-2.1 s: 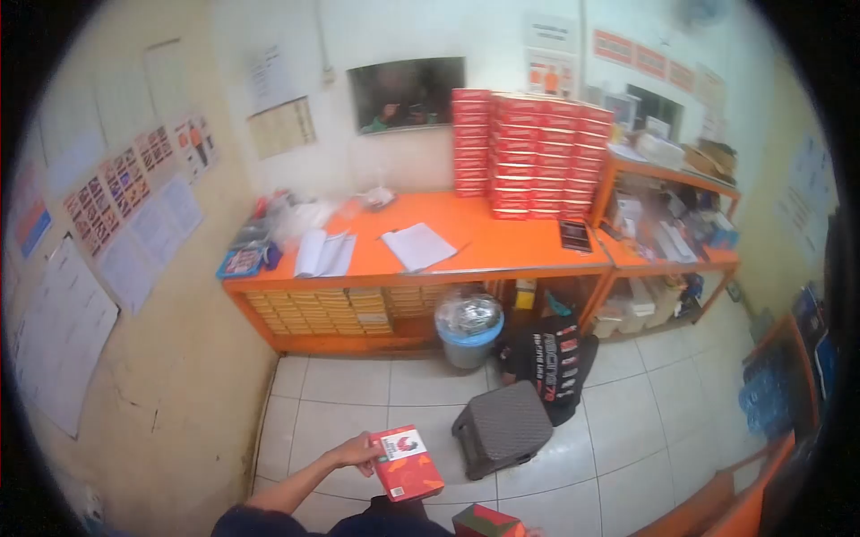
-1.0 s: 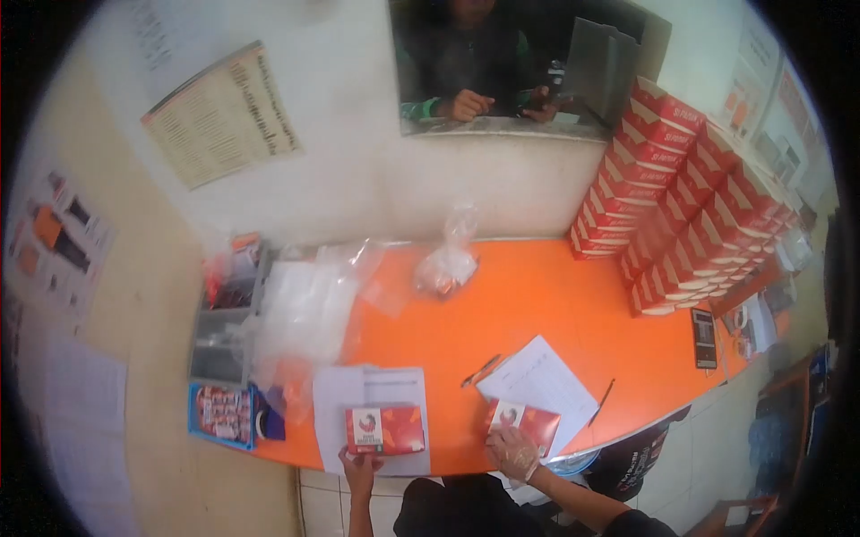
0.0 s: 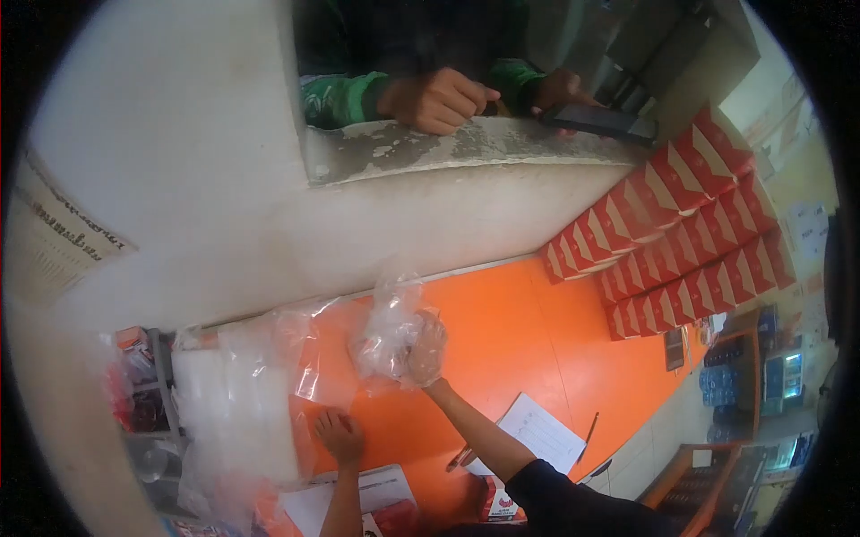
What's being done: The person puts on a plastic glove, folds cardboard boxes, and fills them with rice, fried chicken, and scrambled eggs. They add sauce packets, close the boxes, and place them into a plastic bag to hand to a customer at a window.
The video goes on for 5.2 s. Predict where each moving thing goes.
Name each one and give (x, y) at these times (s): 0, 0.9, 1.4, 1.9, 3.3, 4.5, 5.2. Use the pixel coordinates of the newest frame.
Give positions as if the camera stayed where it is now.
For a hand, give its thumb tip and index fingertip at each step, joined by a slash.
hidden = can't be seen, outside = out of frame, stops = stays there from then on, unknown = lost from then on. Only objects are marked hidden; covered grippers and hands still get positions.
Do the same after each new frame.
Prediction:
clear plastic bag of sauce packets: (390, 338) (447, 347) (429, 358) (425, 370) (411, 379) (410, 386) (410, 386)
left hand: (347, 419)/(342, 416) (347, 415)/(339, 413) (346, 416)/(339, 413) (348, 416)/(339, 412) (349, 416)/(341, 415) (350, 425)/(341, 421) outside/(383, 518)
right hand: (398, 342)/(414, 319) (455, 354)/(463, 337) (448, 359)/(453, 342) (430, 378)/(440, 360) (435, 391)/(435, 376) (407, 481)/(402, 464) (425, 526)/(406, 524)

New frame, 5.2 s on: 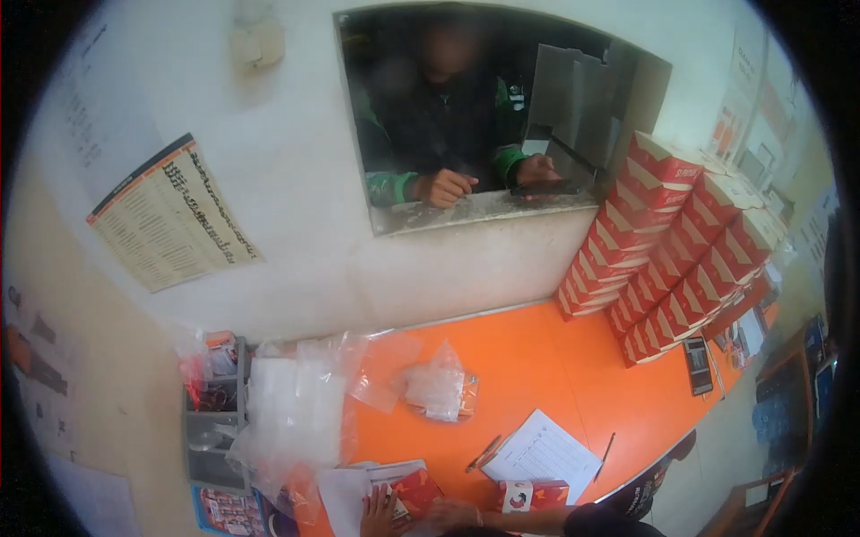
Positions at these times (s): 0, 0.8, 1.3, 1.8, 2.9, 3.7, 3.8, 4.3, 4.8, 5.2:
red cardboard meal box: (407, 494) (414, 482) (413, 475) (427, 479) outside hidden hidden hidden hidden hidden
red cardboard meal box: (532, 497) (532, 497) (532, 497) (517, 510) hidden hidden hidden hidden hidden hidden
left hand: (412, 521)/(401, 497) (393, 498)/(392, 490) (393, 466)/(391, 456) (436, 486)/(422, 455) outside unknown
right hand: (439, 522)/(422, 516) (437, 471)/(440, 455) (446, 392)/(445, 375) (519, 526)/(522, 496) unknown

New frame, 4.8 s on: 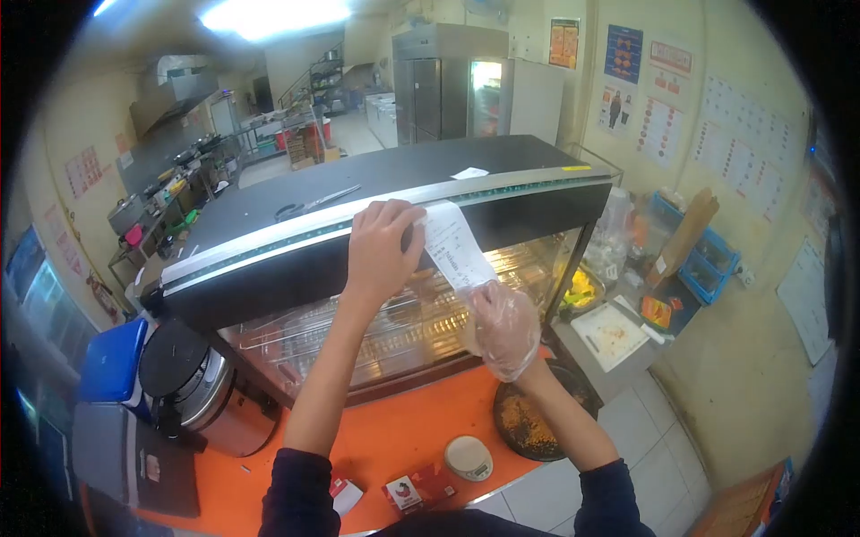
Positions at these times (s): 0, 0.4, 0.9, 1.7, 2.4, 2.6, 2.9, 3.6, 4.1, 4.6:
red cardboard meal box: (344, 494) (344, 494) (344, 494) (344, 494) (344, 494) (344, 494) (344, 494) (344, 494) (344, 494) (307, 497)
long white paper receipt: (454, 247) (444, 266) (435, 298) (416, 416) (341, 296) (338, 327) (346, 341) (348, 274) stops
left hand: (420, 229)/(420, 215) (414, 233)/(415, 212) (424, 503)/(424, 482) (407, 420)/(406, 422) (311, 221)/(309, 211) (309, 234)/(313, 222) (318, 251)/(322, 232) (357, 384)/(340, 356) (417, 497)/(410, 473) (295, 519)/(292, 501)
right hand: (478, 311)/(471, 296) (433, 376)/(422, 360) (433, 511)/(424, 506) (416, 421)/(424, 402) (372, 367)/(375, 352) (373, 408)/(371, 393) (386, 432)/(388, 426) (430, 509)/(421, 502) (437, 509)/(430, 503) (416, 511)/(408, 501)

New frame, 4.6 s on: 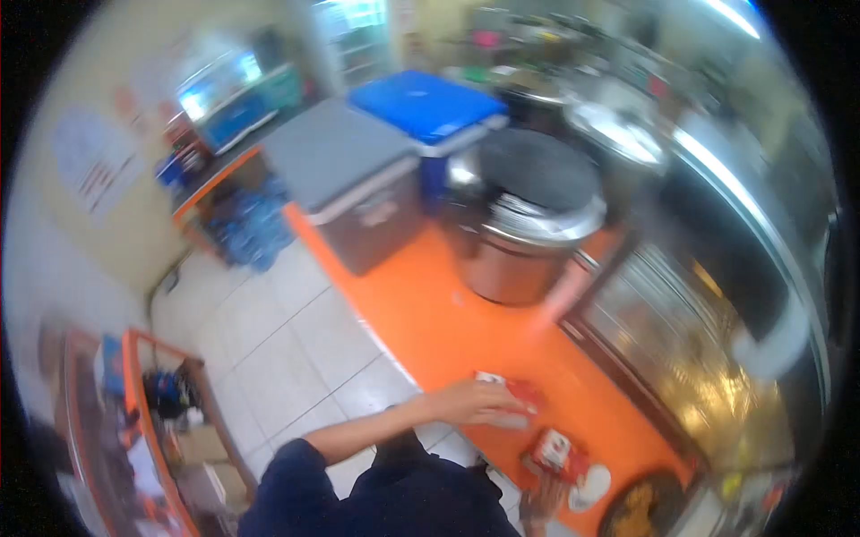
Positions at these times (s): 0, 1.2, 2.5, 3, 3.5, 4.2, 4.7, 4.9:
gray cooler with hinged lid: (347, 175) (334, 135) (327, 150) (339, 168) (348, 188) stops
white wrapped rice portion: hidden hidden hidden (260, 293) (422, 447) hidden hidden hidden
white wrapped rice portion: hidden hidden hidden (243, 309) (407, 446) (510, 496) (557, 455) (547, 449)
left hand: (500, 421)/(518, 405) (288, 93)/(296, 78) (289, 97)/(294, 91) (276, 175)/(277, 164) (468, 403)/(490, 382) (549, 479)/(588, 451) (578, 445)/(585, 440) (580, 444)/(588, 435)
right hand: (534, 487)/(544, 476) (282, 166)/(287, 154) (321, 144)/(345, 139) (225, 303)/(261, 311) (395, 434)/(420, 457) (504, 494)/(514, 494) (556, 454)/(570, 447) (541, 451)/(559, 445)

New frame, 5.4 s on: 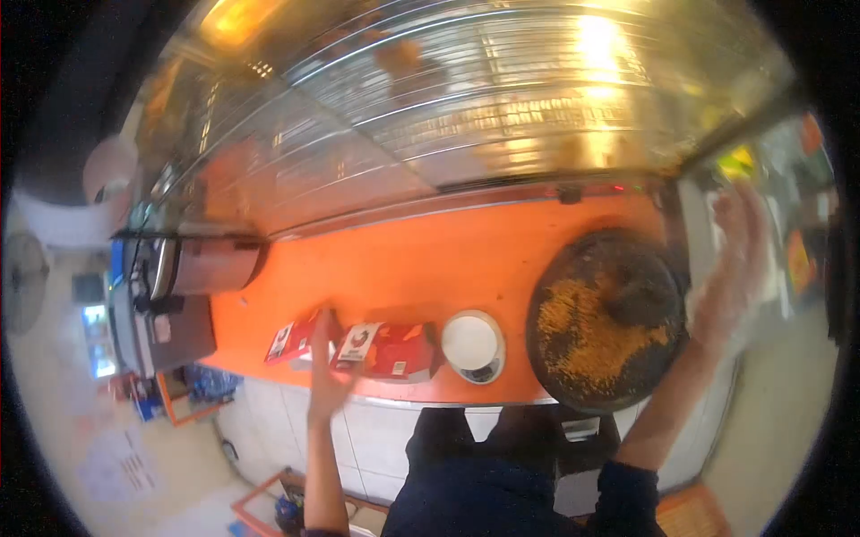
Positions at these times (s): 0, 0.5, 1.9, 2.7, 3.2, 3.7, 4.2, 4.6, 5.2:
food warmer sliding glass door: (289, 154) (279, 165) (541, 104) stops
fried chicken piece: hidden hidden hidden hidden (170, 218) (534, 357) (604, 351) stops
fried chicken piece: hidden hidden hidden hidden (226, 200) (550, 318) (562, 331) stops
black stone pestle: (629, 295) (629, 295) (629, 295) (629, 295) (629, 295) (629, 295) (621, 303) (627, 267) (688, 292)
left hand: (360, 359)/(328, 315) (214, 233)/(209, 228) (285, 411)/(287, 408) (284, 412)/(287, 408) (277, 418)/(279, 415) (310, 428)/(315, 426) (484, 474)/(491, 466) (562, 423)/(568, 403) (506, 462)/(513, 449)
right hand: (732, 226)/(731, 185) (476, 356)/(475, 341) (221, 127)/(210, 92) (235, 126)/(228, 82) (204, 241)/(172, 207) (509, 378)/(553, 347) (609, 354)/(636, 324) (632, 313)/(653, 274) (682, 338)/(703, 289)

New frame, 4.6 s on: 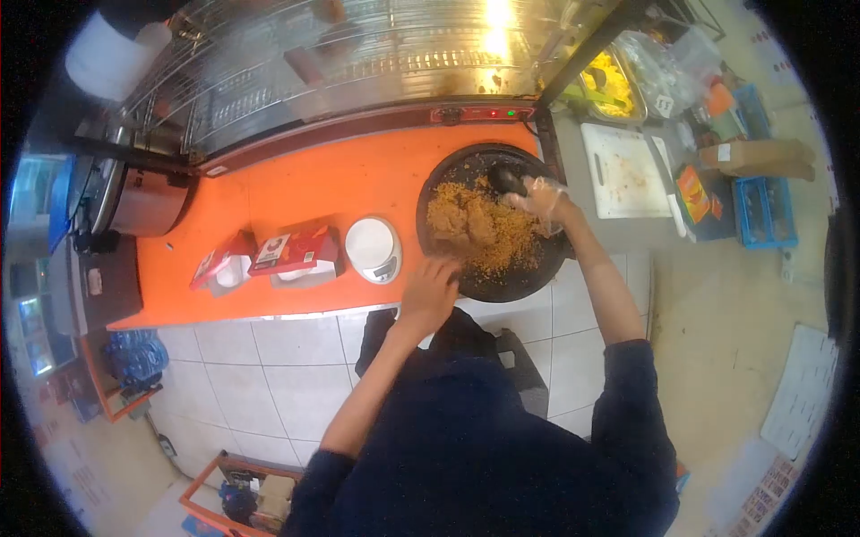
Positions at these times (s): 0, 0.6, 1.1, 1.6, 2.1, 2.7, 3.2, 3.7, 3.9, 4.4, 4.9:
fried chicken piece: (480, 222) (480, 222) (480, 222) (480, 222) (480, 222) (480, 222) (480, 222) (480, 222) (480, 222) (483, 211) (485, 201)
black stone pestle: (508, 181) (549, 177) (510, 182) (482, 187) (488, 197) (449, 200) (442, 232) (441, 224) (442, 216) (470, 212) (531, 184)
left hand: (455, 285)/(457, 265) (412, 329)/(416, 318) (360, 370)/(360, 366) (360, 365)/(361, 361) (354, 363)/(357, 361) (343, 358)/(345, 355) (336, 367)/(338, 363) (336, 355)/(339, 352) (338, 363)/(340, 359) (342, 352)/(344, 349) (333, 314)/(330, 302)
right hand: (508, 202)/(526, 176) (539, 186)/(552, 153) (501, 191)/(511, 163) (477, 200)/(491, 168) (482, 209)/(493, 180) (440, 218)/(452, 181) (437, 249)/(449, 211) (432, 242)/(442, 202) (437, 233)/(447, 199) (464, 230)/(473, 193) (489, 221)/(481, 189)

